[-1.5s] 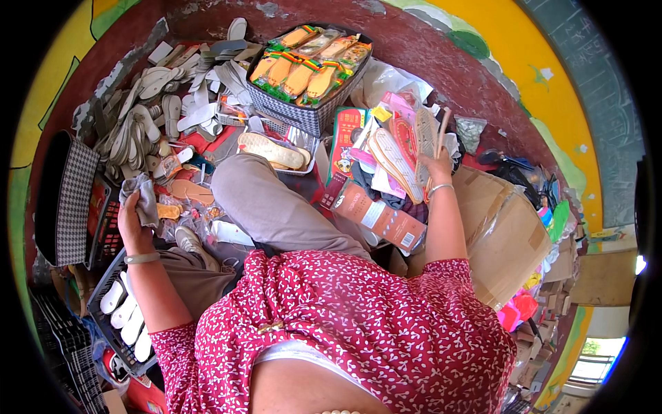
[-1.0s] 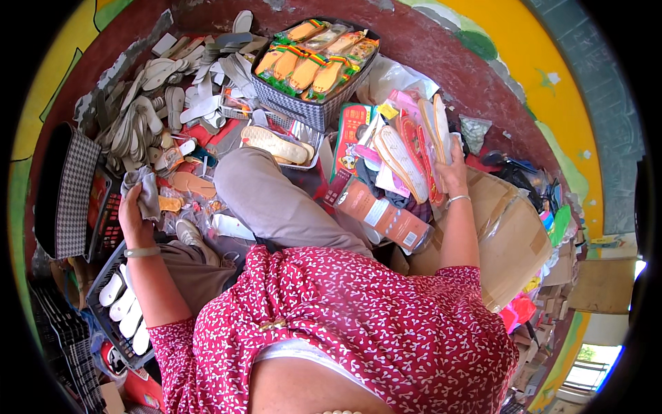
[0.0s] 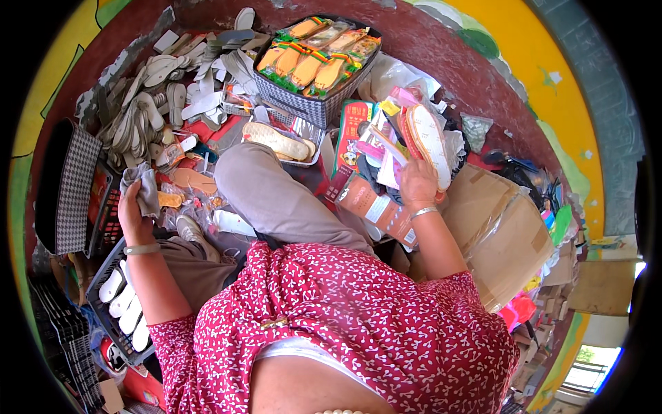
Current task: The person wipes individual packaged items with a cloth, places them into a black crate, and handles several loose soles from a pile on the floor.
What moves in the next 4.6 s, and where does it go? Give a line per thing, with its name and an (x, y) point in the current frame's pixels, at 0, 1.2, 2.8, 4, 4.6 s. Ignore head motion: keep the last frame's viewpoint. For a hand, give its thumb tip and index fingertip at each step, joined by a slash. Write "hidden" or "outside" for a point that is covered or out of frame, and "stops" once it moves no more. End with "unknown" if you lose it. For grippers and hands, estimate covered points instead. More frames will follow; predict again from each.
stack of white insoles with orange trim: (428, 145) (427, 136) (429, 142) (455, 132) (412, 133)
right hand: (409, 166)/(411, 165) (427, 162)/(444, 142) (432, 162)/(451, 137) (451, 150)/(449, 134) (413, 155)/(421, 126)

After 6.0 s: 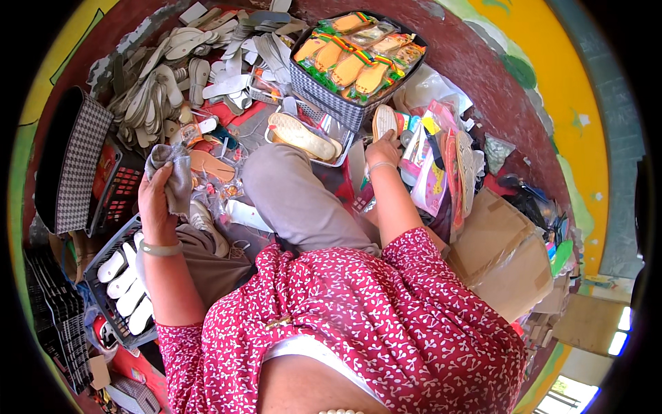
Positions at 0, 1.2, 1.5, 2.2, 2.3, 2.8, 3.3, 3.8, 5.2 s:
grey cloth: (172, 176) (169, 178) (171, 169) (193, 214) (197, 213) (197, 244) (196, 227) (217, 110) (231, 133)
stack of white insoles with orange trim: (385, 129) (390, 140) stops
clear plastic bag with orange print: (192, 131) (192, 131) (192, 131) (192, 131) (192, 131) (192, 131) (192, 131) (192, 131) (134, 122)
left hand: (168, 165)/(170, 152) (166, 167)/(167, 156) (165, 162)/(168, 152) (156, 279)/(174, 245) (147, 276)/(159, 247) (109, 190)/(115, 178) (156, 166)/(155, 160) (148, 138)/(147, 141) (110, 175)/(112, 156)
right hand: (377, 145)/(396, 131) (361, 160)/(363, 141) (323, 177)/(321, 170) (202, 218)/(185, 215) (196, 215)/(186, 215) (190, 243)/(188, 243) (189, 202)/(181, 203) (216, 63)/(210, 71) (212, 92)/(211, 109)

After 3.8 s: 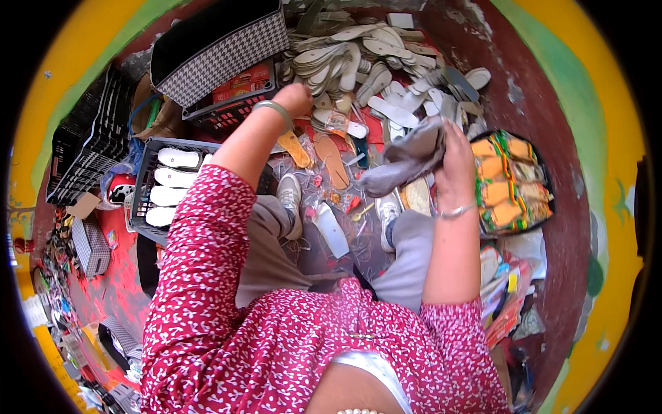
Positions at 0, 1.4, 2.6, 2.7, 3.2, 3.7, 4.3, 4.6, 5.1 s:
grey cloth: (408, 157) (401, 185) (443, 184) (440, 190) (412, 169) (425, 274) (434, 352) (352, 370) (373, 347)
clear plastic bag with orange print: (337, 122) (337, 98) (438, 179) (435, 180) (375, 171) (266, 178) (259, 218) (269, 242) (267, 220)
fuzzy orange and cream insoles: (343, 105) (343, 105) (341, 133) (342, 130) (382, 58) (383, 147) (480, 266) (381, 299) (383, 281)
left hand: (308, 101)/(304, 102) (283, 126)/(299, 110) (339, 142)/(332, 146) (340, 135)/(339, 138) (349, 110)/(373, 101) (304, 244)/(303, 219) (215, 266)/(198, 247) (265, 278)/(247, 244) (278, 275)/(279, 263)
right hand: (438, 121)/(427, 120) (418, 142)/(402, 149) (447, 170)/(444, 169) (443, 170)/(440, 170) (401, 162)/(398, 162) (454, 247)/(444, 189) (467, 361)/(486, 318) (380, 372)/(375, 358) (376, 335)/(374, 309)

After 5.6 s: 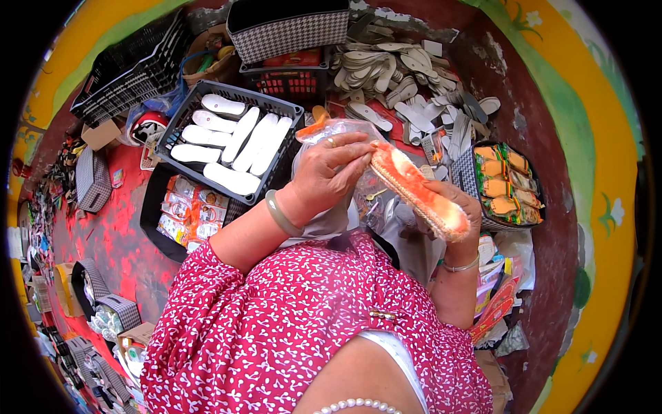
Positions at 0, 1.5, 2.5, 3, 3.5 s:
grey cloth: (414, 223) (429, 226) (436, 224) (413, 228) (417, 227)
clear plastic bag with orange print: (336, 135) (404, 170) (396, 179) (350, 173) (400, 179)
fuzzy orange and cream insoles: (418, 189) (416, 188) (406, 182) (385, 183) (388, 183)
left hand: (363, 160)/(371, 148) (378, 195)/(387, 174) (390, 192)/(401, 164) (399, 202)/(412, 196) (392, 168)/(412, 159)
right hand: (428, 206)/(425, 186) (417, 211)/(416, 172) (426, 193)/(414, 170) (397, 204)/(387, 190) (439, 192)/(400, 175)

